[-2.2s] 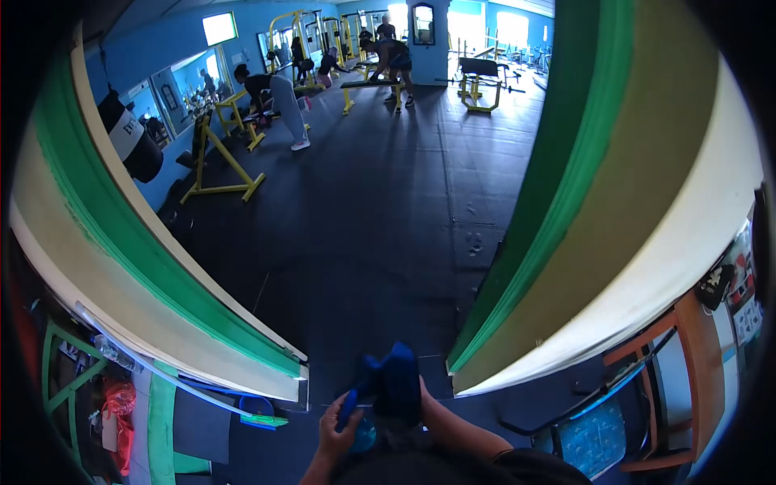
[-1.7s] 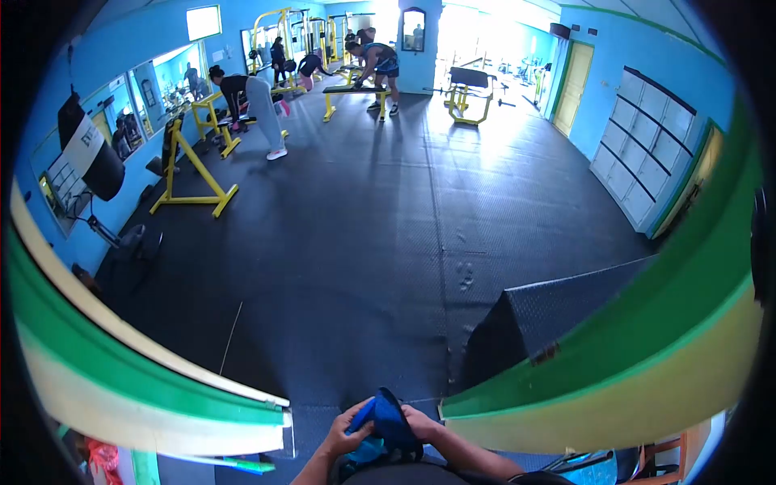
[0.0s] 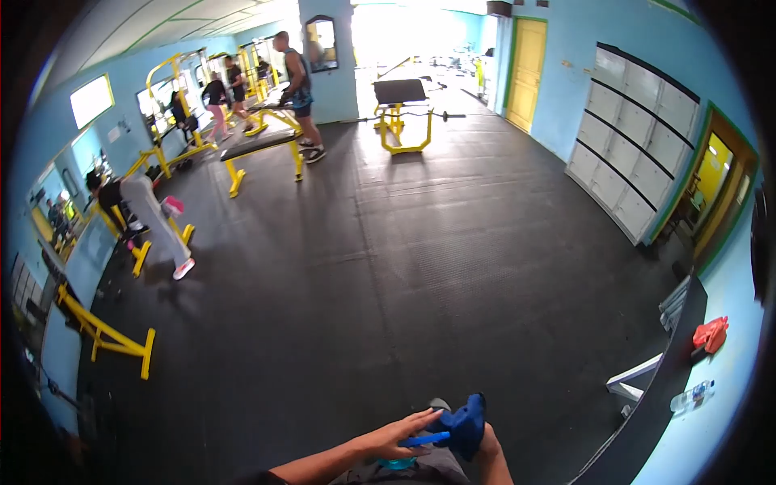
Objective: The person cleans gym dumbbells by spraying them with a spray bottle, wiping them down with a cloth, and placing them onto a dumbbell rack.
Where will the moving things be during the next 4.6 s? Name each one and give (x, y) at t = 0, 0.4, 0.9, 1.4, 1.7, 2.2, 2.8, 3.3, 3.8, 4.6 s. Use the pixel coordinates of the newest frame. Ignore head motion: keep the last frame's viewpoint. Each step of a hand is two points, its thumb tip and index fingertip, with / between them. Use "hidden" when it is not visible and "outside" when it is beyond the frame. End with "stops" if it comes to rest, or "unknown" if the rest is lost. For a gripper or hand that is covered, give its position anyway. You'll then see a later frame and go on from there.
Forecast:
blue spray bottle: (406, 453) (470, 331) (456, 231) (450, 160) (438, 137) (404, 131) (353, 119) (315, 111) (313, 110) (280, 103)
blue and grey cloth: (464, 426) (489, 306) (486, 226) (490, 149) (468, 139) (433, 134) (387, 137) (330, 120) (326, 108) (284, 105)
left hand: (428, 451)/(441, 411) (485, 328)/(486, 296) (466, 226)/(464, 213) (458, 157)/(457, 150) (442, 133)/(435, 132) (407, 126)/(404, 125) (356, 115)/(353, 117) (317, 109)/(315, 110) (316, 108)/(317, 108) (281, 103)/(278, 104)
right hand: (465, 415)/(447, 417) (490, 302)/(478, 305) (492, 211)/(474, 221) (483, 144)/(468, 150) (465, 130)/(455, 137) (426, 133)/(431, 137) (380, 141)/(378, 141) (329, 124)/(322, 122) (323, 110)/(321, 110) (284, 105)/(282, 108)

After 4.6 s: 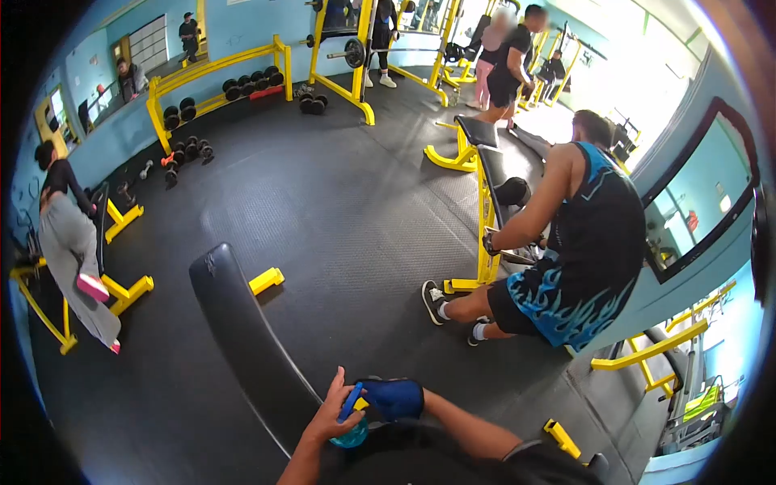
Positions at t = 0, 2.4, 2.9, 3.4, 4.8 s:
blue spray bottle: (349, 422) (223, 93) (249, 71) (259, 90) (250, 89)
blue and grey cloth: (390, 399) (223, 91) (252, 71) (265, 90) (247, 89)
large black dumbbell: (304, 99) (304, 99) (304, 99) (304, 99) (264, 100)
left hand: (363, 417)/(361, 392) (225, 92)/(221, 93) (250, 71)/(249, 71) (262, 90)/(264, 88) (251, 89)/(250, 88)
right hand: (375, 411)/(367, 402) (292, 111)/(294, 115) (268, 70)/(268, 72) (301, 105)/(304, 101) (265, 100)/(267, 102)

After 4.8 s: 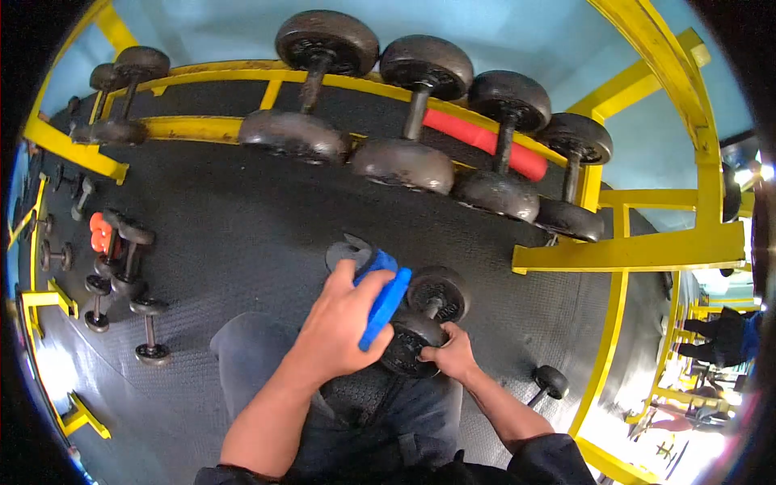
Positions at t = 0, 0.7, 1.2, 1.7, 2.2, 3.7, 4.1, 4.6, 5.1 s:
blue spray bottle: (373, 325) (367, 374) (371, 398) (360, 371) (348, 367) (232, 297) stops
blue and grey cloth: (361, 261) (426, 358) (490, 385) (407, 294) (397, 327) (391, 372) (462, 318) (450, 331) (400, 321)
large black dumbbell: (427, 318) (418, 320) (419, 317) (419, 317) (419, 317) (419, 317) (419, 317) (428, 317) (410, 324)
left hand: (381, 324)/(388, 276) (398, 398)/(422, 360) (408, 405)/(420, 379) (388, 364)/(389, 332) (368, 359)/(365, 323) (226, 301)/(205, 278) (282, 267)/(279, 232) (446, 289)/(426, 290) (399, 326)/(390, 285)
right hand: (422, 354)/(432, 335) (439, 321)/(455, 288) (487, 404)/(497, 380) (387, 323)/(402, 295) (371, 348)/(378, 320) (392, 368)/(402, 359) (449, 329)/(443, 324) (445, 330)/(429, 324) (402, 343)/(387, 348)

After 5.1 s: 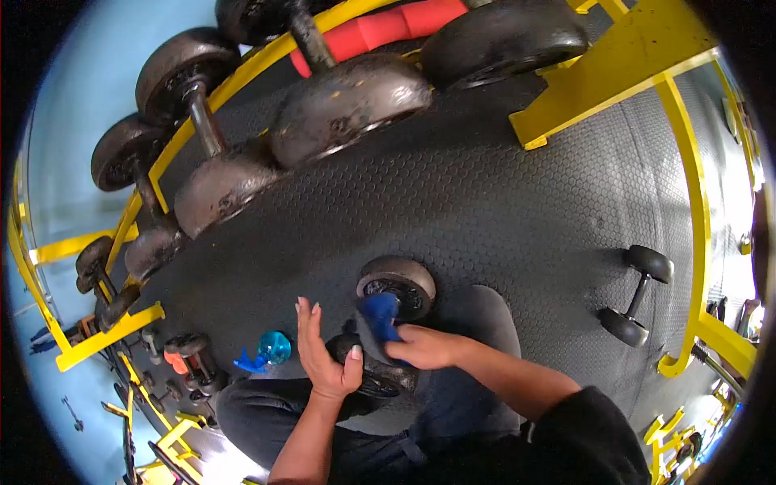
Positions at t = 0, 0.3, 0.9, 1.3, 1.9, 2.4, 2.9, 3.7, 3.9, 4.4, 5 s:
blue and grey cloth: (378, 323) (348, 319) (406, 370) (376, 305) (387, 269) (416, 299) (351, 300) (391, 283) (398, 301) (348, 309) (348, 333)
large black dumbbell: (386, 325) (387, 328) (388, 321) (382, 331) (363, 347) (359, 336) (352, 337) (340, 329) (335, 320) (298, 304) (304, 311)
left hand: (354, 346)/(314, 309) (360, 355)/(312, 318) (350, 334)/(351, 322) (348, 347)/(347, 339) (342, 348)/(340, 338) (327, 323)/(330, 319) (313, 329)/(319, 323) (294, 321)/(302, 316) (275, 300)/(287, 296) (250, 273)/(271, 278) (354, 293)/(327, 273)
right hand: (382, 354)/(385, 354) (350, 346)/(351, 341) (406, 342)/(384, 352) (381, 291)/(368, 296) (358, 297)/(349, 276) (399, 307)/(432, 284) (362, 334)/(348, 315) (372, 258)/(394, 259) (406, 270)/(410, 288) (367, 291)/(363, 299) (370, 305)/(349, 311)

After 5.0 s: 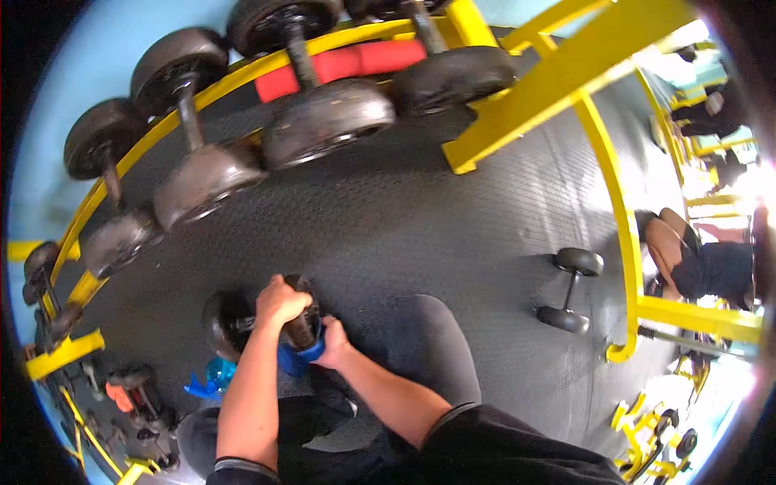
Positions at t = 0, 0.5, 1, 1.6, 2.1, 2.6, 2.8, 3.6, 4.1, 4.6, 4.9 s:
blue and grey cloth: (301, 349) (318, 343) (369, 341) (332, 320) (334, 322) (360, 336) (330, 301) (314, 420) (239, 358) (343, 458) (348, 462)
large black dumbbell: (261, 321) (276, 320) (298, 338) (223, 455) (223, 455) (223, 455) (223, 455) (223, 455) (319, 325) (337, 367) (361, 384)
left hand: (308, 303)/(279, 287) (265, 339)/(246, 302) (300, 330)/(286, 312) (249, 363)/(220, 306) (245, 382)/(216, 327) (248, 400)/(219, 343) (253, 388)/(226, 327) (316, 445)/(272, 353) (230, 389)/(221, 357) (349, 475)/(324, 448) (360, 475)/(337, 452)
right hand: (320, 319)/(300, 327) (314, 334)/(317, 325) (376, 329)/(378, 320) (339, 370)/(317, 336) (354, 391)/(320, 385) (280, 298)/(283, 288) (275, 372)/(267, 361) (334, 386)/(315, 347) (293, 316)/(310, 268) (370, 417)/(363, 388) (377, 423)/(374, 412)

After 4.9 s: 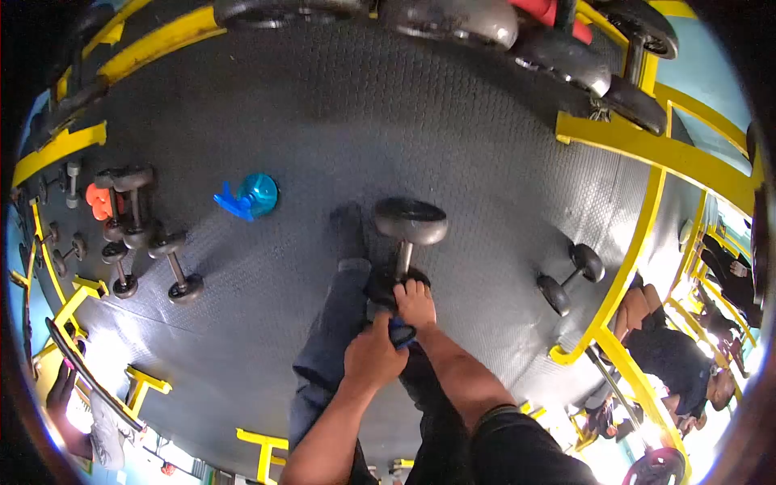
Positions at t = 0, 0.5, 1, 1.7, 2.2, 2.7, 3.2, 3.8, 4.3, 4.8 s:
blue and grey cloth: (398, 330) (400, 307) (376, 476) hidden hidden hidden hidden hidden (556, 457) (400, 460)
large black dumbbell: (404, 257) (405, 257) (482, 396) hidden hidden hidden hidden hidden hidden hidden
left hand: (406, 346)/(388, 317) (407, 327)/(387, 295) outside/(351, 459) unknown
right hand: (402, 300)/(403, 288) (396, 244)/(396, 244) (471, 400)/(482, 411) unknown

